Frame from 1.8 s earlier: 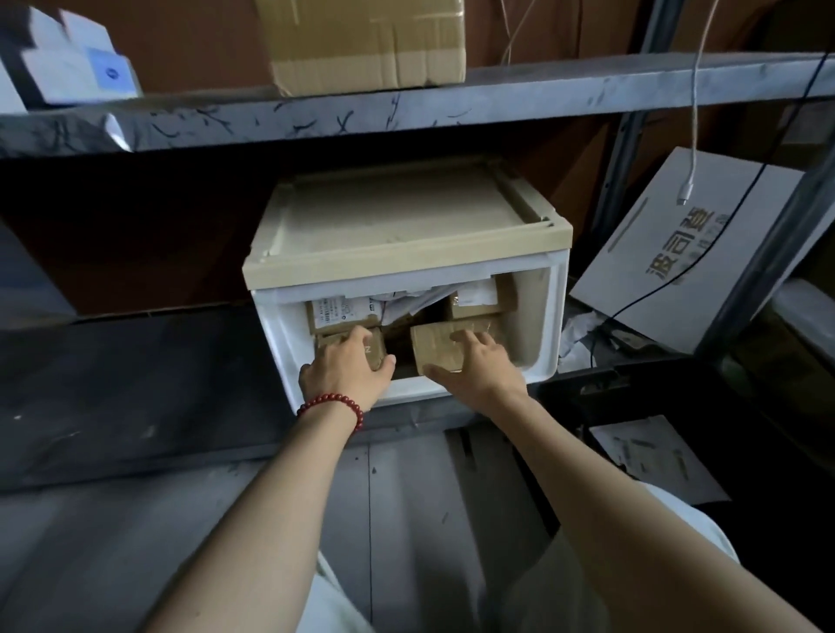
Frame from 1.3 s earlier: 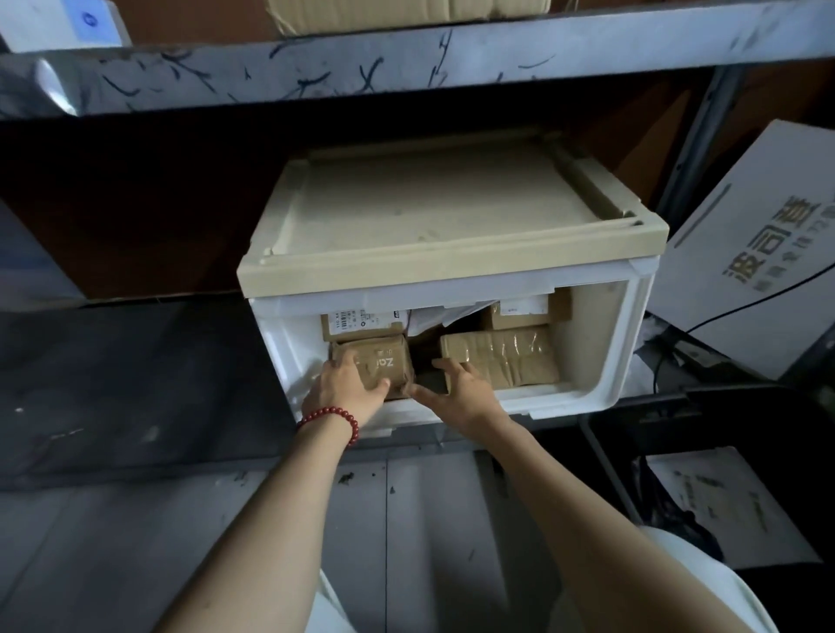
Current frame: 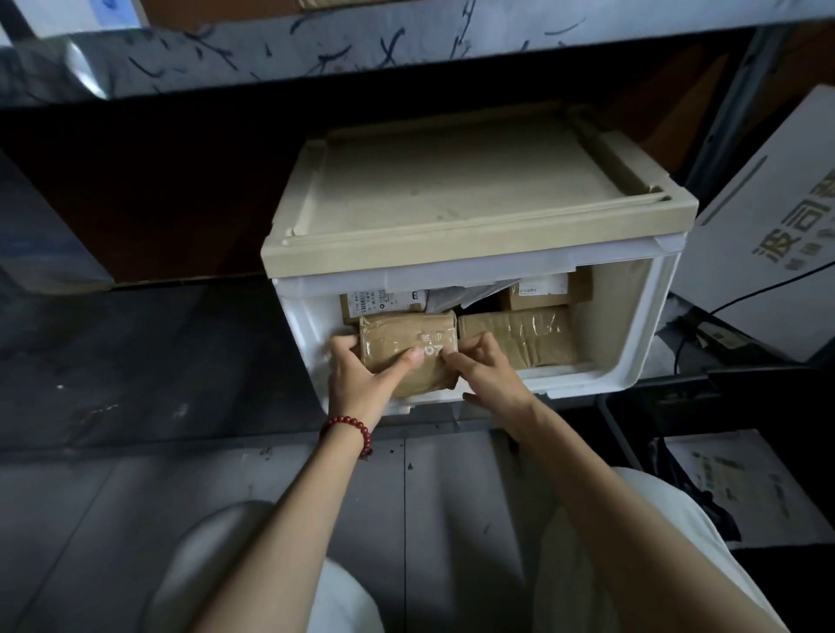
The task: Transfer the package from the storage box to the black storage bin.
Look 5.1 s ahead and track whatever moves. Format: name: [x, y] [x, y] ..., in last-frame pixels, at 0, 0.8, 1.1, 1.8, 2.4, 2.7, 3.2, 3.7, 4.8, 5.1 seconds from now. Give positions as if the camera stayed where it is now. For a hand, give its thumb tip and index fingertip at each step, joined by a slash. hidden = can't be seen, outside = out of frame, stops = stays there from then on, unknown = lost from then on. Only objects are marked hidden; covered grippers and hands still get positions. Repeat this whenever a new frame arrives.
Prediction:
taped cardboard box with white labels: [408, 351] [431, 388] [428, 385] [414, 390] [397, 380] [431, 390] [406, 393] [428, 400] [435, 427] [506, 403]
left hand: [421, 351]/[366, 340] [436, 446]/[393, 359] [426, 463]/[405, 371] [440, 443]/[370, 379] [443, 450]/[346, 381] [455, 463]/[371, 364] [454, 444]/[368, 362] [441, 428]/[363, 355] [457, 452]/[399, 390] [531, 437]/[480, 365]
right hand: [445, 351]/[458, 351] [485, 447]/[482, 394] [476, 423]/[483, 414] [452, 453]/[459, 380] [467, 449]/[460, 391] [493, 392]/[470, 389] [460, 419]/[442, 391] [471, 394]/[471, 391] [474, 411]/[480, 381] [550, 394]/[536, 360]

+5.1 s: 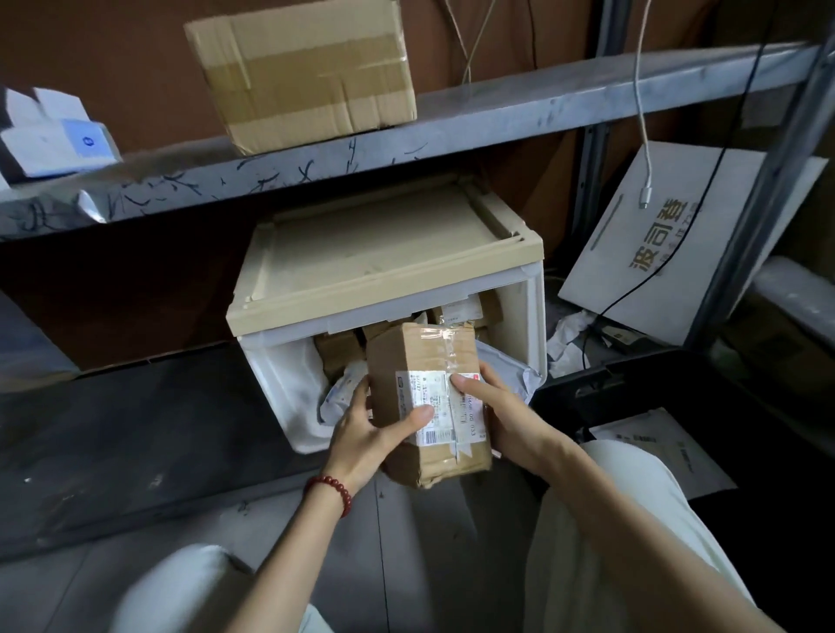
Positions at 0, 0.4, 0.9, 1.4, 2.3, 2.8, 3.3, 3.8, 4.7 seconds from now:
taped cardboard box with white labels: [429, 403] [545, 335] [692, 391] [678, 439] [656, 417] [663, 411] stops
large flat white envelope: [506, 371] [506, 371] [506, 371] [506, 371] [506, 371] [506, 371] [506, 371] [466, 385] [461, 425]
left hand: [430, 412]/[399, 374] [597, 353]/[513, 280] [713, 441]/[724, 325] [697, 453]/[669, 390] [649, 438]/[635, 413] [611, 383]/[594, 368] [415, 382]/[403, 366] [461, 436]/[439, 403] [437, 433]/[414, 427]
right hand: [451, 386]/[446, 367] [605, 319]/[610, 300] [811, 395]/[804, 395] [737, 450]/[744, 463] [669, 428]/[701, 420] [612, 380]/[624, 370] [498, 369]/[515, 352] [487, 380]/[500, 343] [483, 403]/[489, 391]

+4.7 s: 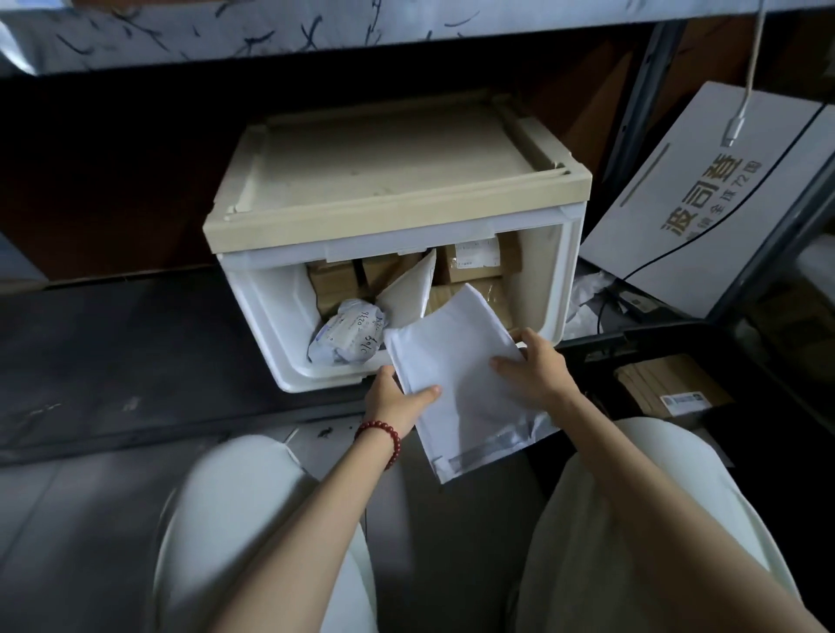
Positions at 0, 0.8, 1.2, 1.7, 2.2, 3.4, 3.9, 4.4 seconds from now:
large flat white envelope: [467, 381] [448, 388] [447, 376] [440, 345] [451, 364] [699, 409] [688, 410] [662, 399]
left hand: [440, 387]/[414, 377] [383, 382]/[377, 366] [371, 355]/[376, 354] [400, 369]/[388, 372] [429, 391]/[390, 354] [669, 386]/[666, 340] [679, 399]/[669, 366] [644, 415]/[633, 392]
right hand: [494, 359]/[501, 347] [495, 349]/[493, 351] [514, 377]/[488, 340] [496, 340]/[497, 363] [483, 360]/[507, 345] [753, 421]/[791, 437] [714, 420]/[739, 432] [685, 409]/[742, 423]

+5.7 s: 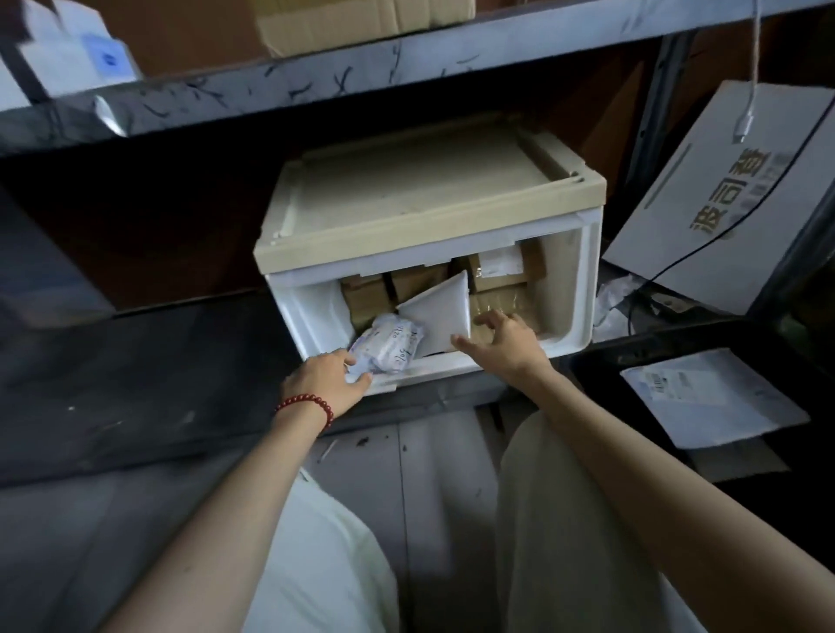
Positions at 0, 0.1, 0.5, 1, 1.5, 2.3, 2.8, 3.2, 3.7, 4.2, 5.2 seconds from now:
crumpled white plastic mailer: [388, 345] [388, 345] [397, 340] [398, 346] [392, 349] [437, 340] [447, 379] [443, 355] [438, 342] [480, 315] [669, 414]
left hand: [369, 370]/[355, 359] [367, 383]/[356, 368] [402, 350]/[390, 325] [393, 352]/[375, 322] [386, 358]/[369, 332] [419, 336]/[408, 335] [432, 353]/[415, 342] [408, 326]/[398, 325] [384, 305]/[412, 331] [477, 321]/[466, 326] [654, 412]/[648, 366]
right hand: [452, 333]/[475, 319] [451, 329]/[476, 317] [436, 337]/[448, 322] [409, 331]/[420, 314] [394, 335]/[410, 331] [451, 346]/[469, 323] [454, 366]/[457, 340] [476, 328]/[466, 329] [461, 324]/[467, 340] [527, 295]/[522, 305] [681, 430]/[721, 426]

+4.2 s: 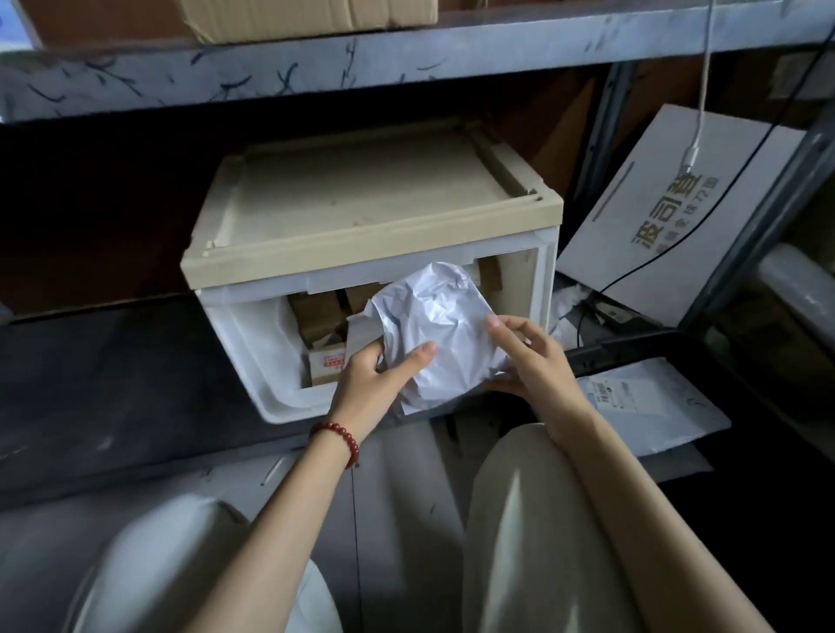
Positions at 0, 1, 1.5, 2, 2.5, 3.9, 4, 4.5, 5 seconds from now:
crumpled white plastic mailer: [437, 335] [620, 422] [586, 412] [570, 419] stops
small white padded mailer: [364, 332] [364, 332] [364, 332] [364, 332] [364, 332] [392, 345] [389, 349] [395, 380] [414, 378]
left hand: [435, 347]/[422, 349] [602, 425]/[596, 379] [586, 411]/[579, 384] [567, 384]/[555, 365] [375, 357]/[364, 337] [367, 335]/[359, 325] [361, 328]/[352, 322] [372, 368]/[347, 344] [396, 372]/[372, 352]
right hand: [486, 320]/[481, 328] [626, 442]/[660, 436] [578, 432]/[609, 431] [579, 391]/[618, 388] [430, 347]/[463, 328] [415, 349]/[428, 348] [413, 346]/[422, 344] [433, 340]/[438, 336] [437, 358]/[461, 337]

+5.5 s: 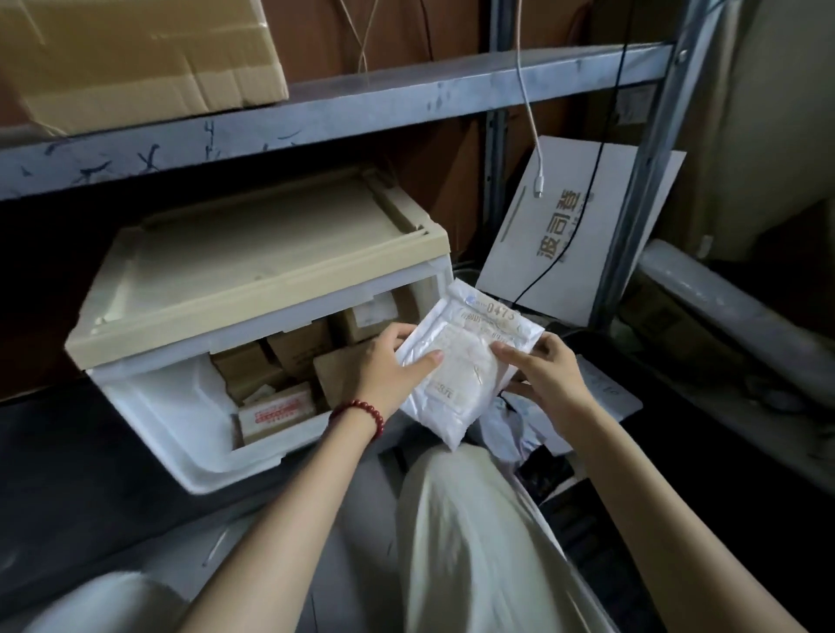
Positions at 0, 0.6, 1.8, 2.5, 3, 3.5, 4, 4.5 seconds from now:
small white padded mailer: [462, 362] [573, 364] [566, 403] [568, 394] stops
left hand: [442, 352]/[425, 333] [566, 396]/[526, 345] [541, 403]/[528, 380] [403, 377]/[387, 354] [268, 428]/[244, 406] [265, 419]/[245, 394] [278, 422]/[257, 391] [259, 400]/[238, 375]
right hand: [491, 344]/[508, 334] [608, 372]/[631, 375] [566, 400]/[586, 387] [431, 370]/[443, 348] [338, 402]/[356, 375] [285, 397]/[301, 373] [300, 408]/[304, 377] [295, 398]/[303, 365]

